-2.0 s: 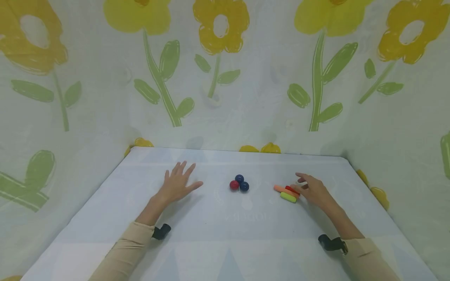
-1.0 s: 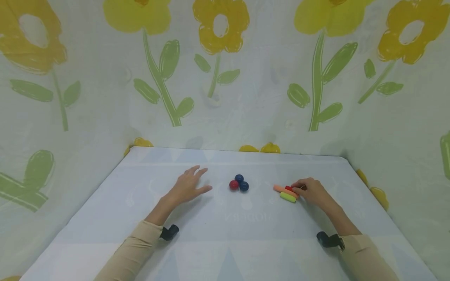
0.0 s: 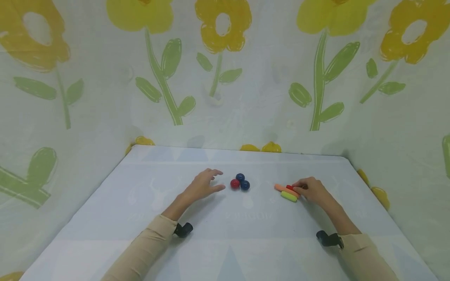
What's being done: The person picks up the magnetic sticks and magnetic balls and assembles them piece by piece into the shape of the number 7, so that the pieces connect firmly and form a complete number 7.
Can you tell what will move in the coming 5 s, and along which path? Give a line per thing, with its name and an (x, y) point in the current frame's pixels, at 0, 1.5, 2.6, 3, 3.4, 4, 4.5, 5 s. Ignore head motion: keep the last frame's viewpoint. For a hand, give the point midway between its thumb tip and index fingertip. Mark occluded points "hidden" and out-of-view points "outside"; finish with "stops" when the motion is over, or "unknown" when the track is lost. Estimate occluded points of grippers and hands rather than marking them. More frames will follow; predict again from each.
left hand: (222, 181) (233, 183) (236, 184) (236, 184) (236, 186) (235, 191) stops

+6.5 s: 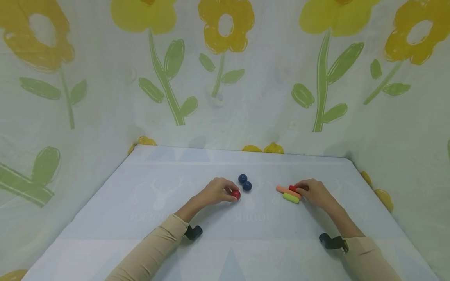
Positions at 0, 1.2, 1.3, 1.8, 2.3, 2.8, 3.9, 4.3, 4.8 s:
short red magnetic stick: (294, 189) (291, 183) (290, 182) (283, 182) (275, 184) (269, 187) (260, 192) (257, 193) (253, 194)
right hand: (295, 190) (292, 184) (291, 183) (284, 184) (276, 186) (269, 188) (259, 193) (258, 194) (252, 195)

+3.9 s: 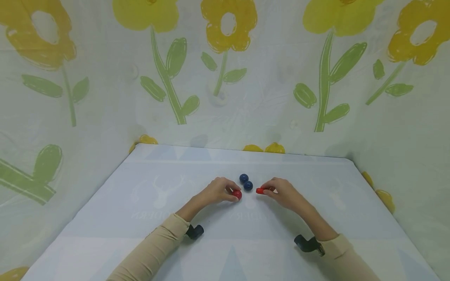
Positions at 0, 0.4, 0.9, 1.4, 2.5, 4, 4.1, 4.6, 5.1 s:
short red magnetic stick: (261, 191) (259, 193) (254, 193) (250, 194) stops
right hand: (261, 193) (259, 194) (254, 195) (249, 197) (247, 197) (249, 186) (249, 186) (246, 186) (244, 187)

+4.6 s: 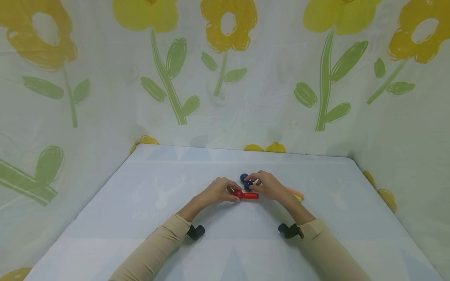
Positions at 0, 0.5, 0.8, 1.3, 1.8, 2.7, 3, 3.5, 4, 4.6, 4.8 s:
dark blue magnetic ball: (248, 186) (248, 185) (248, 185) (252, 184) (259, 186) (266, 191) (266, 193) (267, 195) stops
right hand: (247, 186) (245, 187) (245, 187) (249, 187) (255, 187) (263, 192) (264, 195) stops

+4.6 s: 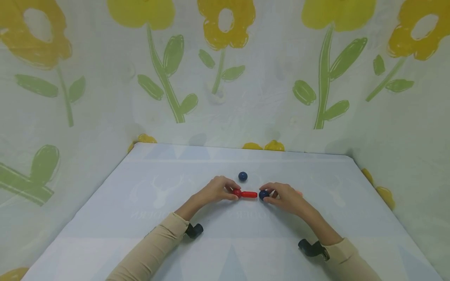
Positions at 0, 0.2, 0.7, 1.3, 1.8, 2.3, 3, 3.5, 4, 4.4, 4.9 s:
long peach magnetic stick: (300, 194) (300, 194) (300, 194) (300, 194) (300, 194) (300, 194) (300, 194) (300, 194) (292, 188) stops
right hand: (261, 197) (261, 197) (261, 197) (259, 197) (260, 197) (268, 194) (280, 187) (285, 188) stops

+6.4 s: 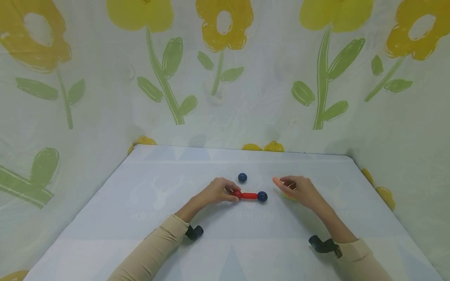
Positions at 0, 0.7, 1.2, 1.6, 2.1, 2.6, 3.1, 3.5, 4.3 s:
long peach magnetic stick: (283, 187) (280, 193) (279, 197) (279, 200) (278, 205) (276, 209) (274, 212) (272, 213) (268, 215)
right hand: (280, 185) (277, 191) (276, 194) (276, 197) (275, 201) (273, 204) (271, 207) (270, 208) (265, 209)

